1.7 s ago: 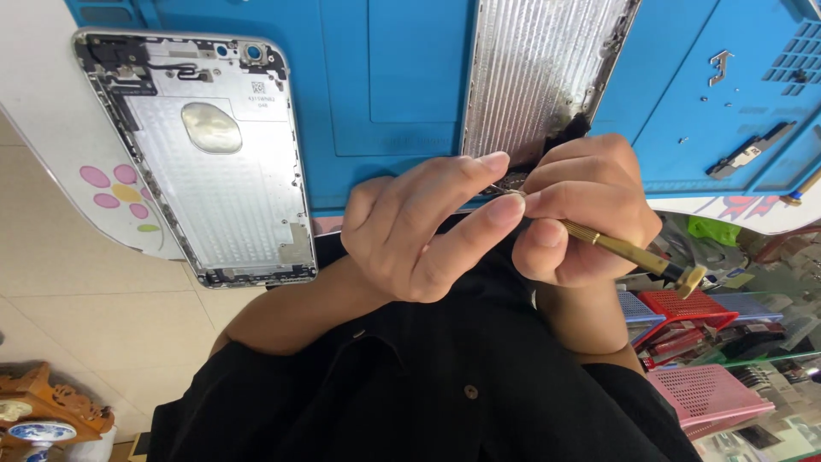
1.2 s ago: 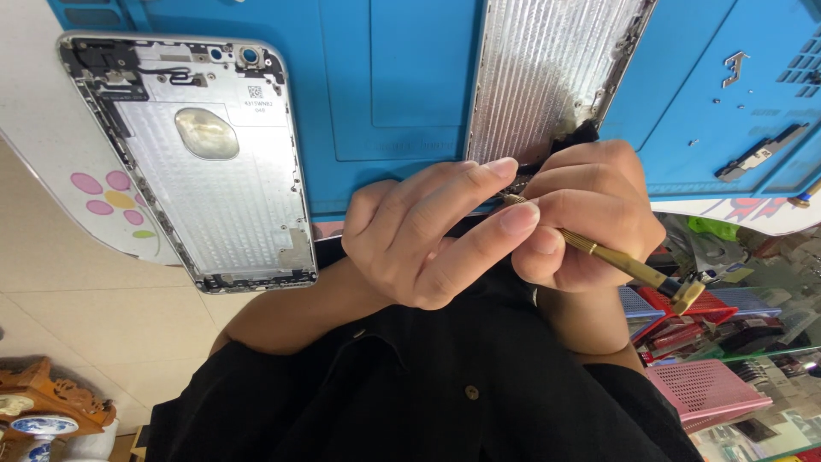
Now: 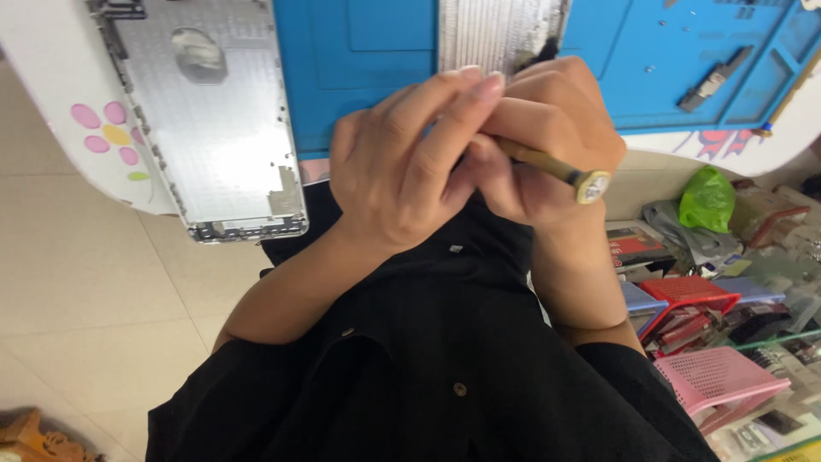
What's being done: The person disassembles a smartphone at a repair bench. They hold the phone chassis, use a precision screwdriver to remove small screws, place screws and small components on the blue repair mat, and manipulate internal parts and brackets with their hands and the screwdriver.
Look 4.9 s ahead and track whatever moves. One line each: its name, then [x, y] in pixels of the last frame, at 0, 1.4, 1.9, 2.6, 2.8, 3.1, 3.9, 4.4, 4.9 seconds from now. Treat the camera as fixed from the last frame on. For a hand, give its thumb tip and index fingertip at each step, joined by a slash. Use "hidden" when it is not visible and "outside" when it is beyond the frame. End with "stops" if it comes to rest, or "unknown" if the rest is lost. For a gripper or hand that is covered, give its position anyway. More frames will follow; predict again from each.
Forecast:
gold precision screwdriver: [541, 160] hidden [502, 173] [521, 171] [532, 165] [633, 136] outside outside outside
left hand: [484, 124]/[484, 81] [494, 142]/[454, 91] [487, 151]/[456, 80] [479, 130]/[465, 62] [478, 126]/[467, 57] [485, 118]/[451, 40] [504, 122]/[508, 86] [503, 130]/[506, 98] [504, 130]/[502, 99]
right hand: [477, 113]/[493, 98] [451, 226]/[489, 157] [476, 182]/[533, 168] [477, 159]/[507, 155] [474, 148]/[509, 150] [557, 140]/[572, 107] outside outside outside/[800, 60]

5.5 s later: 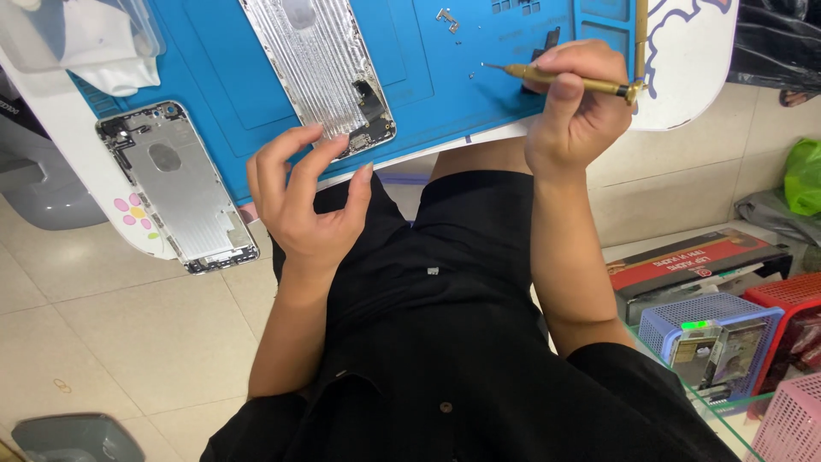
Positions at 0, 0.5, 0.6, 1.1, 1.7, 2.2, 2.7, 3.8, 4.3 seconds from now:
gold precision screwdriver: [570, 81] [514, 220] [511, 230] [505, 244] [490, 264] [483, 251] [514, 138] [392, 113] [380, 121]
tiny silver screw: [484, 64] [433, 259] [431, 271] hidden hidden [400, 275] [439, 148] hidden hidden
left hand: [368, 166]/[341, 143] [446, 278]/[419, 239] [440, 281]/[415, 253] [431, 292]/[410, 280] [414, 300]/[395, 283] [406, 306]/[372, 244] [364, 148]/[355, 121] [364, 151]/[359, 131] [359, 148]/[356, 133]
right hand: [567, 77]/[549, 57] [536, 219]/[503, 210] [534, 234]/[503, 221] [522, 252]/[496, 237] [511, 278]/[482, 252] [506, 267]/[477, 244] [508, 146]/[514, 132] [361, 111]/[372, 100] [347, 118]/[359, 110]

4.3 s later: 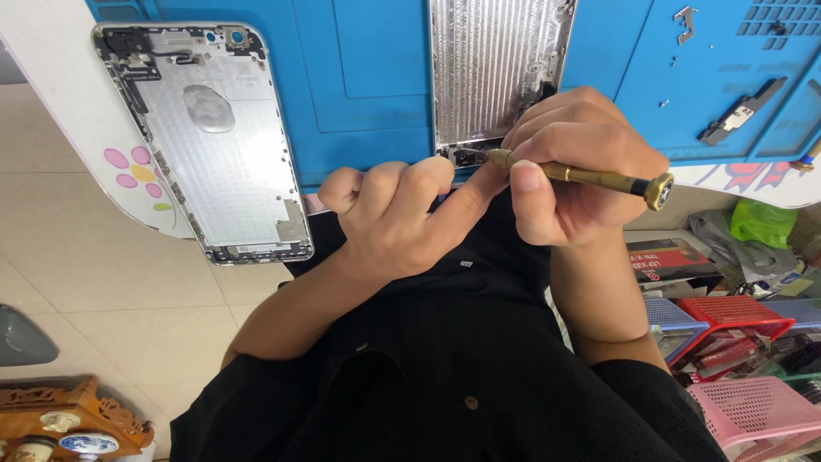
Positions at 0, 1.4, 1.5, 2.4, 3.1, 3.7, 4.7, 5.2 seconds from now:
gold precision screwdriver: [567, 173] [464, 235] [457, 232] hidden hidden [582, 277] [689, 278] [788, 228]
left hand: [490, 175]/[496, 157] [485, 201]/[488, 182] [482, 202]/[485, 182] [475, 201]/[476, 189] [458, 193]/[437, 217] [486, 193]/[506, 180] [501, 195]/[514, 171] [500, 196]/[496, 174]
right hand: [514, 150]/[535, 145] [455, 236]/[504, 231] [449, 256]/[503, 249] [431, 265]/[504, 265] [463, 231]/[491, 246] [540, 268]/[574, 274] [746, 295]/[699, 267] outside/[791, 220]

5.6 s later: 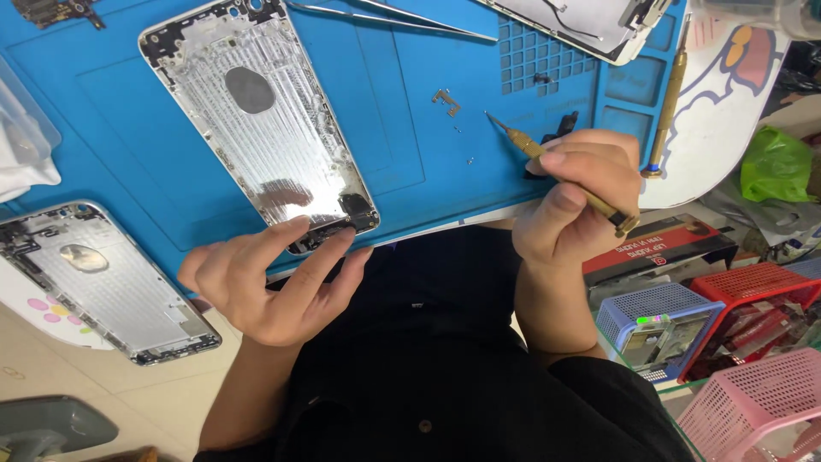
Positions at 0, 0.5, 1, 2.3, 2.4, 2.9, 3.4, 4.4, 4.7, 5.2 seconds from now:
gold precision screwdriver: [564, 176] [600, 232] [565, 400] [564, 334] [556, 310] [539, 356] [537, 416] [546, 445] [547, 447] [552, 447]
tiny silver screw: [488, 113] [492, 194] [479, 420] [477, 374] [471, 350] hidden hidden hidden hidden [454, 447]
left hand: [364, 248]/[345, 234] [369, 269]/[345, 259] [457, 447]/[439, 431] [461, 404]/[448, 371] [455, 391]/[441, 357] [460, 400]/[445, 389] [458, 449]/[444, 441] outside/[445, 449] [462, 461]/[442, 449] outside/[431, 432]
right hand: [570, 190]/[565, 155] [625, 260]/[605, 212] [591, 416]/[563, 391] [609, 340]/[558, 323] [604, 322]/[553, 300] [577, 373]/[535, 343] [566, 435]/[527, 395] outside/[541, 420] stops

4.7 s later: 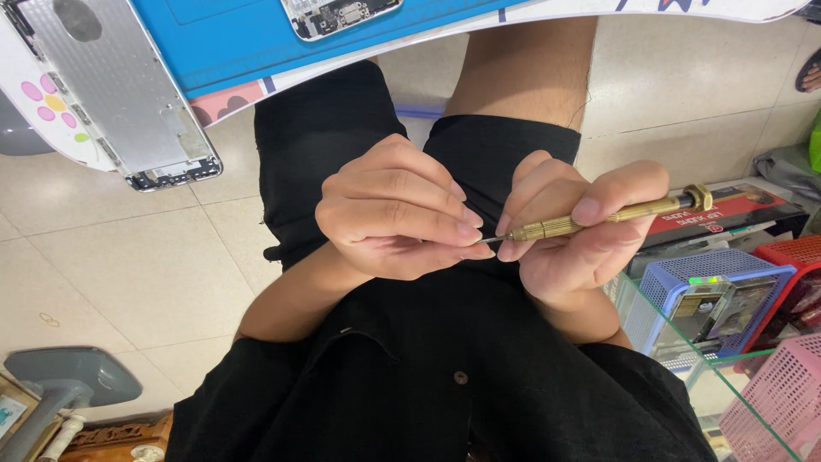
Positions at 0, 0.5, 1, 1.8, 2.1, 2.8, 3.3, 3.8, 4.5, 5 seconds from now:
gold precision screwdriver: [597, 218] [603, 217] [598, 102] outside outside outside [482, 4] [472, 28] [438, 1] outside
tiny silver screw: hidden [482, 240] [497, 105] outside outside hidden hidden hidden hidden hidden
left hand: [490, 257]/[467, 231] [490, 263]/[456, 193] [383, 47]/[375, 2] [390, 17]/outside [376, 22]/outside [356, 13]/[362, 7] [357, 10]/outside [362, 16]/[365, 5] [360, 8]/[363, 1] [359, 17]/outside
right hand: [641, 237]/[589, 198] [643, 242]/[590, 202] [594, 98]/[585, 94] outside outside outside outside [411, 8]/[450, 25] outside outside

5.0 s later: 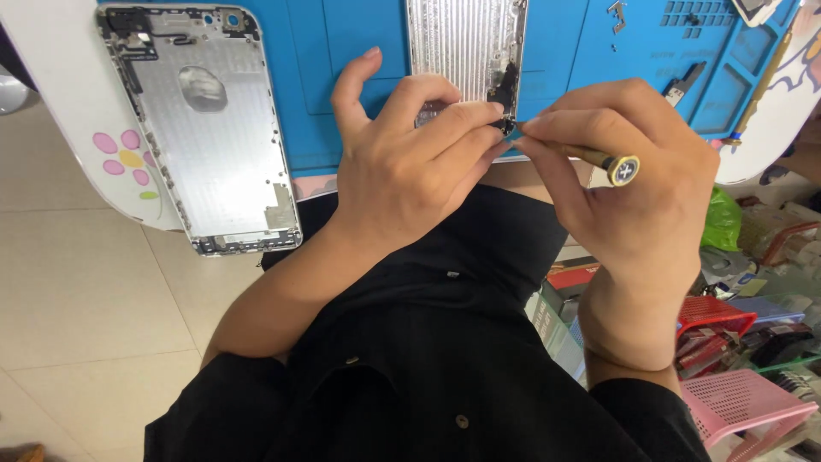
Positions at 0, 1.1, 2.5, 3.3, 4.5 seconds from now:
gold precision screwdriver: [577, 150] hidden [580, 138] [634, 139] [623, 127]
left hand: [487, 141]/[489, 124] [494, 150]/[483, 149] [496, 150]/[494, 141] [511, 158]/[506, 145] [532, 169]/[527, 151]
right hand: [523, 130]/[549, 127] [545, 155]/[564, 166] [560, 138]/[607, 142] [626, 136]/[641, 117] [659, 118]/[616, 122]

